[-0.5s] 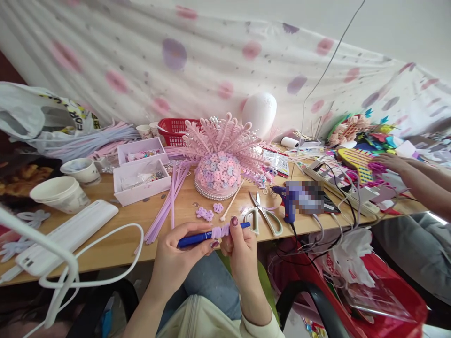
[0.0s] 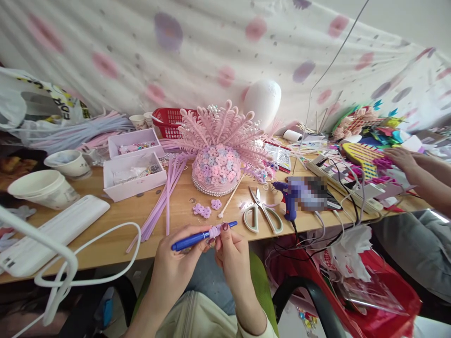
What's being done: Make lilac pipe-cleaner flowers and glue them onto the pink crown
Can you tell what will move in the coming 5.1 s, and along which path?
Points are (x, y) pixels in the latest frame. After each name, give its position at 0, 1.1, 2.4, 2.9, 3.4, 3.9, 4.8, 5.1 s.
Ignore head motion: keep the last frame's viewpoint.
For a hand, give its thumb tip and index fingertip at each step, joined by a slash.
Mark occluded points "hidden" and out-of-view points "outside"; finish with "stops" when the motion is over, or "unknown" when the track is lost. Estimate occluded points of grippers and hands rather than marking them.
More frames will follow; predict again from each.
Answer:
blue pen: (203, 236) (209, 232) (173, 203) stops
lilac pipe cleaner: (216, 231) (218, 222) (220, 235) (221, 240) (222, 243) (222, 239) (212, 234) (206, 232)
left hand: (208, 237)/(212, 230) (201, 240)/(210, 225) (218, 231)/(221, 234) (210, 225)/(211, 232) (222, 231)/(220, 238) (219, 228)/(216, 235) (209, 228)/(210, 233) (202, 226)/(204, 229)

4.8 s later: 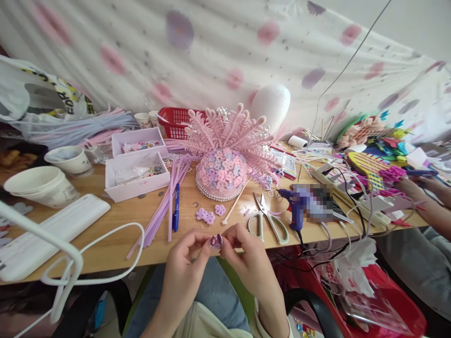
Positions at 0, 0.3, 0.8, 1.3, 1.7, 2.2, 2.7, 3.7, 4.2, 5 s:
lilac pipe cleaner: (217, 243) (210, 241) (221, 256) (221, 259) (220, 260) (219, 262) (223, 244) (217, 247) (212, 246) (220, 249)
left hand: (214, 238)/(214, 243) (206, 234)/(208, 238) (219, 246)/(217, 250) (221, 260)/(218, 258) (218, 262)/(218, 263) (224, 265)/(221, 263) (223, 245)/(219, 246) (221, 250)/(213, 247) (214, 245)/(207, 244) (218, 251)/(216, 254)
right hand: (220, 240)/(228, 251) (216, 245)/(212, 252) (227, 257)/(227, 263) (232, 257)/(231, 263) (224, 282)/(225, 284) (227, 278)/(225, 289) (229, 251)/(229, 256) (230, 242)/(227, 247) (221, 251)/(224, 258) (225, 260)/(222, 265)

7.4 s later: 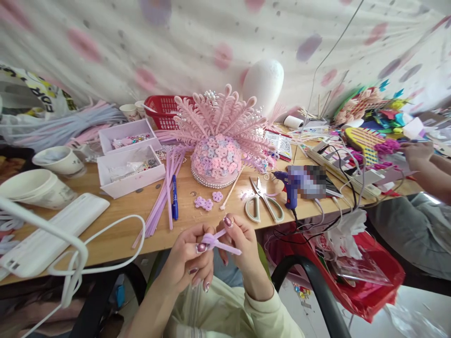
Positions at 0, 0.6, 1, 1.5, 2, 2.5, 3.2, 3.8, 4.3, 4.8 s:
lilac pipe cleaner: (211, 241) (220, 242) (219, 235) (216, 231) (223, 232) (218, 239) (222, 229) (222, 226) (215, 223) (214, 220)
left hand: (209, 245)/(207, 248) (222, 233)/(216, 249) (216, 228)/(217, 244) (214, 220)/(208, 242) (223, 224)/(218, 238) (215, 239)/(218, 247) (221, 219)/(217, 239) (218, 225)/(219, 229) (209, 226)/(216, 219) (204, 229)/(213, 221)
right hand: (227, 218)/(225, 242) (226, 215)/(223, 246) (228, 212)/(228, 245) (207, 232)/(212, 232) (222, 229)/(220, 242) (221, 223)/(220, 248) (224, 222)/(225, 242) (227, 216)/(224, 246) (221, 226)/(218, 219) (216, 225)/(210, 218)

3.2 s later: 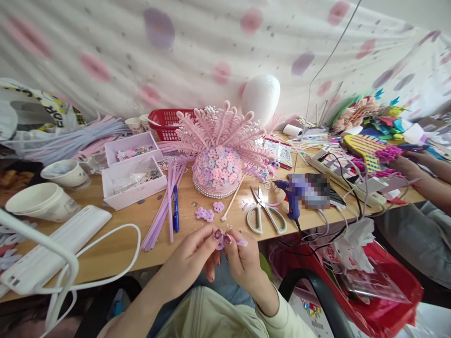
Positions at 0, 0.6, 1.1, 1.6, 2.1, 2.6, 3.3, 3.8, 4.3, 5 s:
lilac pipe cleaner: (223, 242) (223, 239) (216, 235) (215, 232) (209, 233) (208, 233) (213, 224) (213, 220) (217, 220) (214, 224)
left hand: (222, 231)/(218, 253) (219, 238)/(220, 242) (209, 239)/(217, 232) (204, 242)/(214, 233) (201, 239)/(207, 235) (200, 241)/(207, 235) (205, 233)/(215, 227) (204, 221)/(210, 230) (212, 216)/(216, 224) (204, 227)/(213, 228)
right hand: (225, 235)/(227, 256) (227, 229)/(226, 260) (222, 238)/(219, 231) (217, 238)/(210, 230) (218, 240)/(209, 235) (212, 243)/(201, 225) (216, 236)/(206, 217) (217, 235)/(219, 210) (220, 228)/(216, 208) (217, 237)/(213, 212)

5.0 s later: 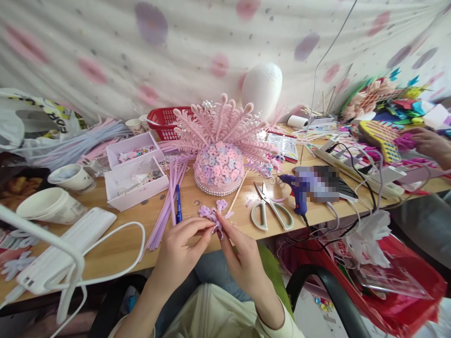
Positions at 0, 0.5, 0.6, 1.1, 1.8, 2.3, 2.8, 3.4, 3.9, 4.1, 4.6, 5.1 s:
lilac pipe cleaner: (217, 223) (215, 227) (216, 225) (215, 230) (216, 232) (215, 237) (209, 232) (209, 231) (206, 238) (209, 240) (209, 240) (212, 242)
left hand: (206, 226)/(215, 227) (207, 230)/(214, 232) (209, 231)/(216, 233) (211, 237)/(219, 239) (213, 239)/(214, 253) (214, 236)/(213, 250) (207, 228)/(206, 243) (207, 233)/(206, 248) (210, 233)/(199, 251) (213, 234)/(208, 252) (212, 231)/(209, 245) (211, 231)/(214, 251)
right hand: (220, 236)/(215, 211) (217, 234)/(209, 216) (218, 232)/(210, 217) (216, 229)/(207, 228) (217, 227)/(216, 237) (220, 228)/(216, 239) (216, 242)/(208, 231) (217, 239)/(211, 240) (205, 247)/(206, 254) (209, 251)/(208, 257) (208, 250)/(211, 257) (215, 247)/(216, 260)

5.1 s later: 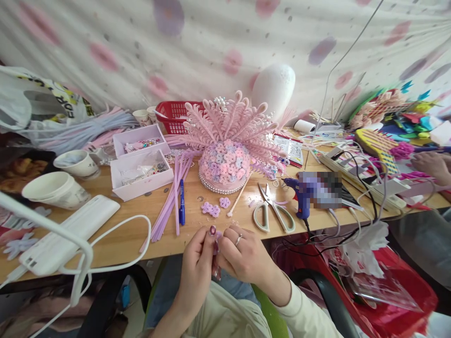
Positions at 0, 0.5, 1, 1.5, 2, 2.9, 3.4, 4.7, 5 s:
lilac pipe cleaner: (216, 238) (220, 240) (219, 232) (222, 229) (222, 235) (223, 245) (225, 246) (226, 237) (223, 229)
left hand: (215, 228)/(216, 248) (219, 240)/(219, 247) (216, 220)/(210, 243) (222, 231)/(218, 244) (221, 236)/(212, 252) (222, 233)/(219, 256) (223, 234)/(218, 258) (227, 231)/(220, 245) (226, 223)/(219, 238)
right hand: (219, 244)/(218, 257) (223, 237)/(231, 263) (222, 234)/(221, 252) (225, 232)/(220, 249) (222, 246)/(216, 254) (226, 253)/(220, 275) (229, 254)/(224, 275) (226, 236)/(229, 255) (223, 237)/(224, 252)

